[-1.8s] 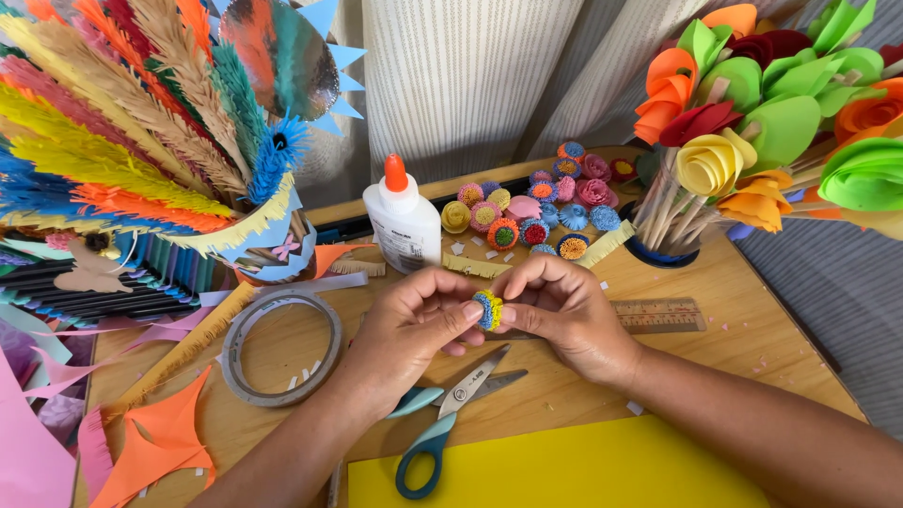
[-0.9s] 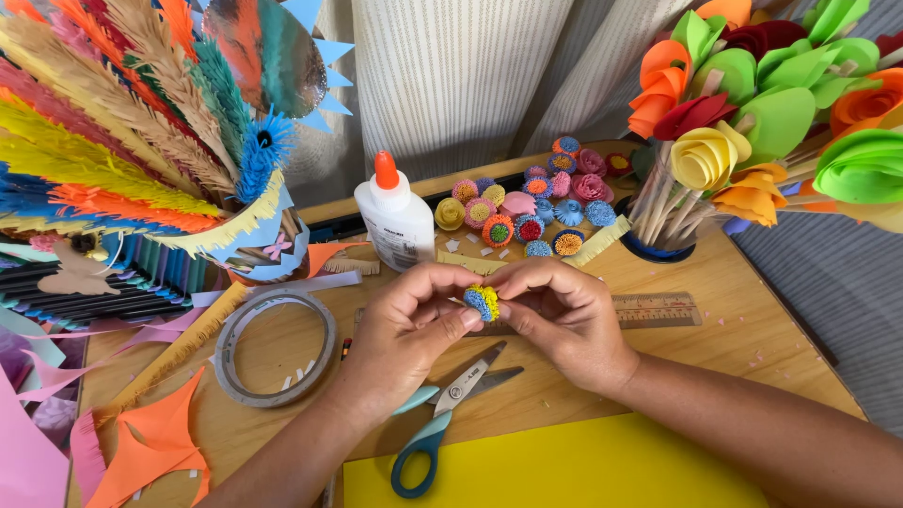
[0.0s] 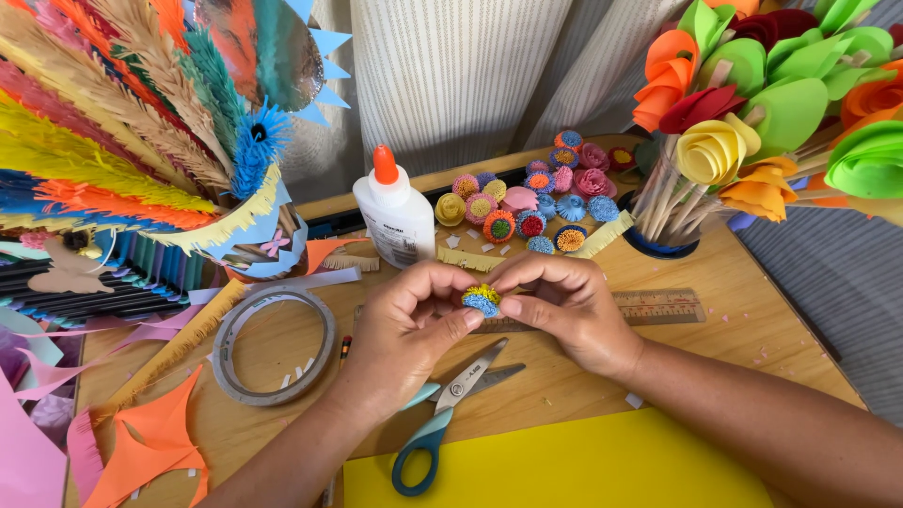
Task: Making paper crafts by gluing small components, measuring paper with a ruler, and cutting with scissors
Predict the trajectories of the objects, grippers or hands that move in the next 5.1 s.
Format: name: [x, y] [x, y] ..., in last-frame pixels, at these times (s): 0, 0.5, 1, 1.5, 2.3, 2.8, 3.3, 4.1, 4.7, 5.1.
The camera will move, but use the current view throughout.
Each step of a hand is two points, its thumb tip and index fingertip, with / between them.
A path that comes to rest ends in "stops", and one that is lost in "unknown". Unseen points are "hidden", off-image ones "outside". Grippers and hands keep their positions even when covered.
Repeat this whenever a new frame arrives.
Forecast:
blue and yellow fringed paper flower: [481, 299] [486, 305] [487, 304] [488, 301] [497, 309] [498, 313] [491, 322] [496, 311] [492, 315] [493, 307]
left hand: [483, 313]/[479, 286] [488, 320]/[483, 296] [487, 321]/[473, 284] [484, 323]/[471, 277] [487, 327]/[481, 315] [489, 319]/[480, 312] [480, 306]/[475, 303] [485, 317]/[483, 294] [472, 301]/[475, 295] [472, 316]/[474, 302]
right hand: [499, 301]/[497, 294] [504, 305]/[502, 295] [506, 300]/[503, 295] [504, 315]/[503, 291] [500, 330]/[518, 302] [501, 334]/[504, 307] [494, 340]/[502, 317] [501, 329]/[508, 303] [500, 331]/[509, 308] [503, 319]/[512, 312]

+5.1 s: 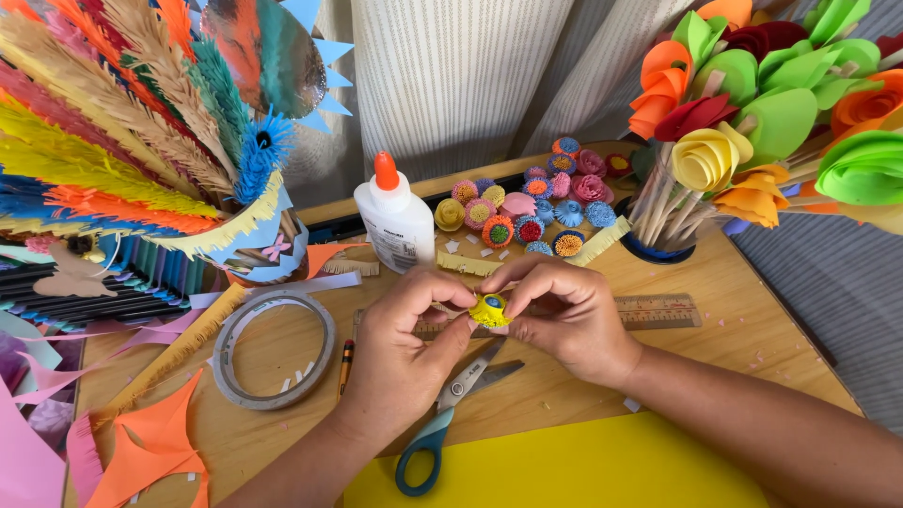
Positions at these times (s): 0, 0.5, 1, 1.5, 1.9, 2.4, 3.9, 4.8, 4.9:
blue and yellow fringed paper flower: [491, 310] [488, 304] [493, 292] [495, 292] [498, 291] [496, 290] [479, 326] [489, 303] [487, 303]
left hand: [470, 319]/[472, 305] [464, 322]/[468, 304] [474, 328]/[493, 315] [475, 329]/[488, 306] [473, 328]/[481, 318] [482, 345]/[504, 318] [467, 310]/[474, 305] [467, 305]/[466, 307] [467, 301]/[464, 308]
right hand: [500, 323]/[509, 315] [496, 331]/[507, 309] [499, 318]/[511, 304] [497, 318]/[510, 306] [500, 313]/[514, 303] [507, 309]/[516, 301] [496, 329]/[484, 311] [501, 317]/[500, 290] [501, 319]/[501, 290]

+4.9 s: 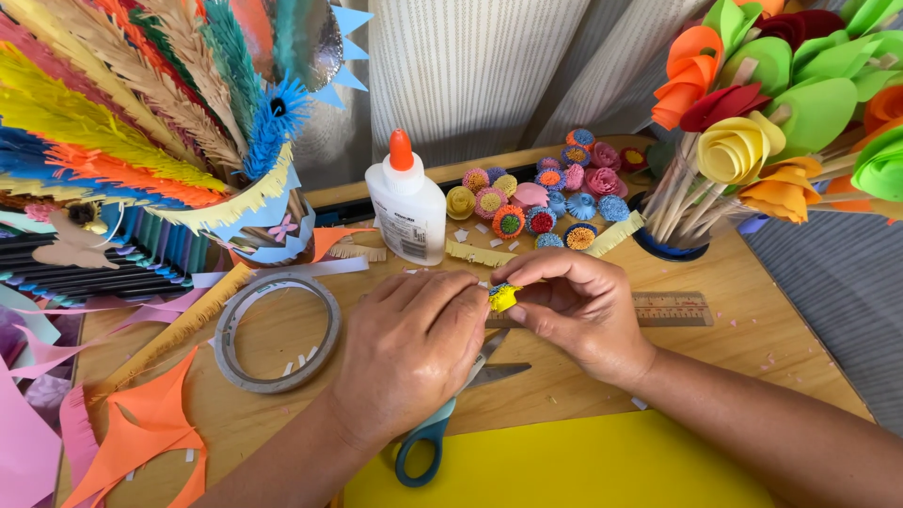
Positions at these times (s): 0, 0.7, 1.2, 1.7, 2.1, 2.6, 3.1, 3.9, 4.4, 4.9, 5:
left hand: [482, 293]/[478, 300] [467, 314]/[481, 297] [478, 306]/[482, 298] [469, 308]/[479, 303] [497, 317]/[495, 287] [494, 316]/[506, 305] [500, 318]/[489, 287] [473, 303]/[485, 293] [497, 313]/[479, 259] [487, 307]/[475, 256] [486, 306]/[476, 256]
right hand: [513, 313]/[514, 284] [505, 330]/[509, 309] [510, 322]/[514, 297] [511, 323]/[511, 294] [517, 317]/[517, 292] [515, 317]/[519, 299] [514, 321]/[524, 305] [516, 300]/[492, 272] [515, 304]/[502, 262] [525, 298]/[503, 269] [531, 294]/[517, 274]

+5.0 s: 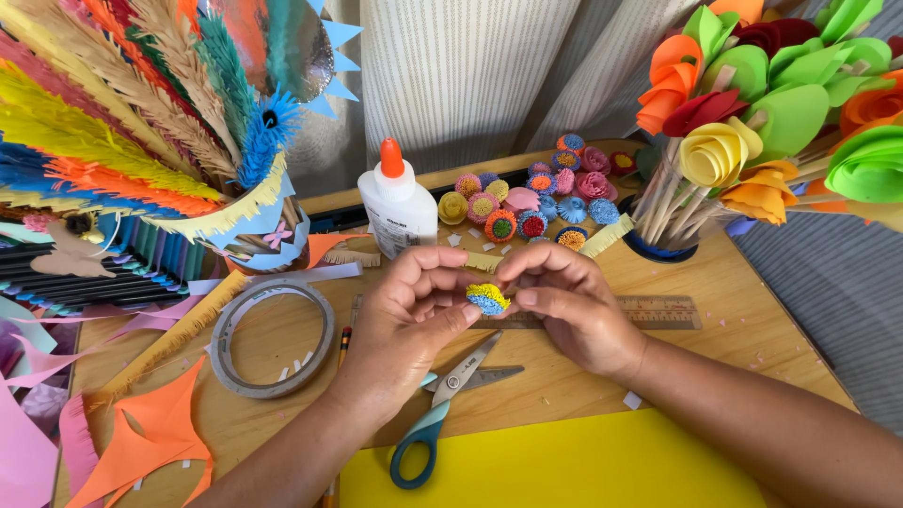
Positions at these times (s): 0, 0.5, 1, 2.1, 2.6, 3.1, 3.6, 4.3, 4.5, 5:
left hand: [478, 310]/[467, 261] [478, 312]/[471, 268] [477, 316]/[472, 271] [479, 314]/[469, 271] [478, 316]/[470, 273] [482, 322]/[474, 280] [479, 303]/[467, 267] [484, 303]/[469, 266] [479, 300]/[466, 268] [494, 308]/[472, 263]
right hand: [521, 298]/[507, 278] [509, 318]/[502, 296] [509, 299]/[502, 290] [516, 302]/[516, 295] [505, 309]/[501, 287] [506, 321]/[497, 287] [508, 299]/[495, 269] [500, 308]/[491, 279] [499, 310]/[488, 281] [502, 293]/[487, 273]

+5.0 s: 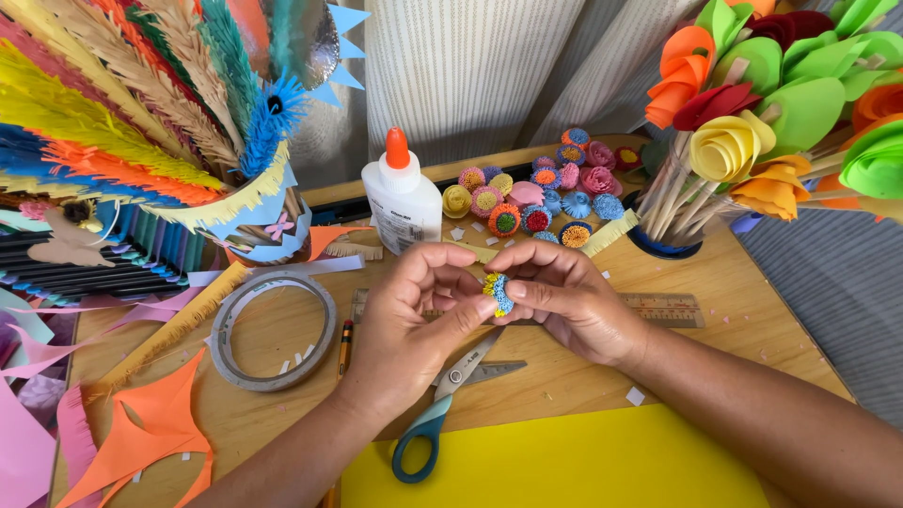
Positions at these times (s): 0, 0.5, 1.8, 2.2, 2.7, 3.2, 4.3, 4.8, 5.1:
blue and yellow fringed paper flower: [498, 294] [501, 294] [504, 310] [497, 303] [493, 292] [497, 298] [495, 301] [552, 241] [599, 265]
short pale yellow fringed paper strip: [608, 233] [608, 233] [608, 233] [608, 233] [608, 233] [608, 233] [608, 233] [607, 254] [606, 267]
left hand: [498, 301]/[476, 256] [503, 316]/[483, 267] [498, 314]/[485, 267] [486, 302]/[477, 257] [493, 309]/[476, 256] [499, 316]/[484, 265] [482, 303]/[473, 260] [482, 301]/[474, 268] [485, 306]/[480, 277]
right hand: [506, 287]/[490, 266] [509, 289]/[491, 270] [508, 293]/[494, 277] [502, 299]/[486, 262] [517, 285]/[495, 266] [515, 286]/[498, 275] [498, 302]/[485, 285] [554, 237]/[550, 217] [594, 258]/[589, 255]

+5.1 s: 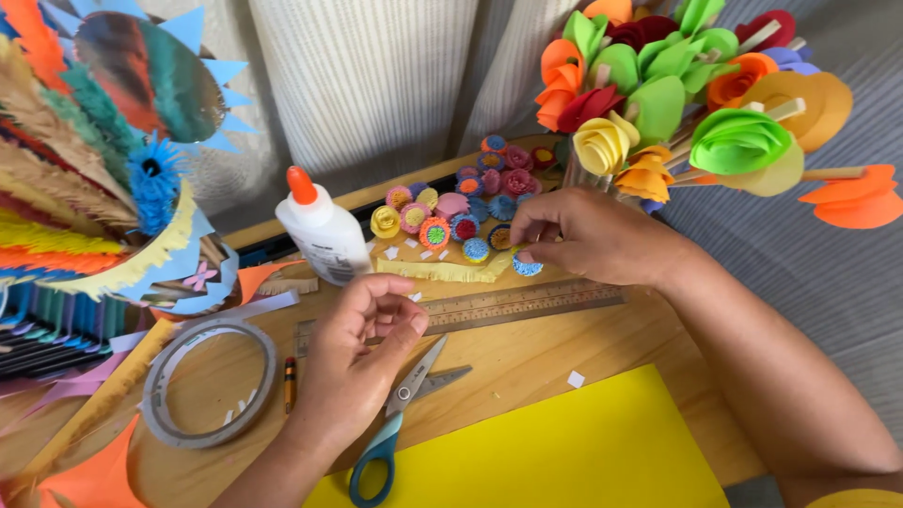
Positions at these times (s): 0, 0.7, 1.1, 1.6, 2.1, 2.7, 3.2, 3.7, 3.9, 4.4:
blue and yellow fringed paper flower: [526, 262] [520, 257] [515, 251] [512, 250] [514, 248] [516, 244] [516, 244] [516, 244] [516, 244] hidden
short pale yellow fringed paper strip: [526, 269] [527, 297] stops
left hand: [423, 319]/[415, 292] [442, 342]/[441, 323] [447, 344]/[443, 327] [448, 345]/[444, 333] [438, 337]/[442, 327] [420, 321]/[426, 313] [426, 327]/[430, 321] stops
right hand: [522, 256]/[518, 254] [516, 248]/[502, 244] [523, 244]/[509, 228] [521, 245]/[506, 250] [508, 265]/[471, 255] [443, 363]/[435, 337] [502, 246]/[496, 204] [514, 270]/[501, 218] [523, 261]/[519, 232] [488, 325]/[489, 228]

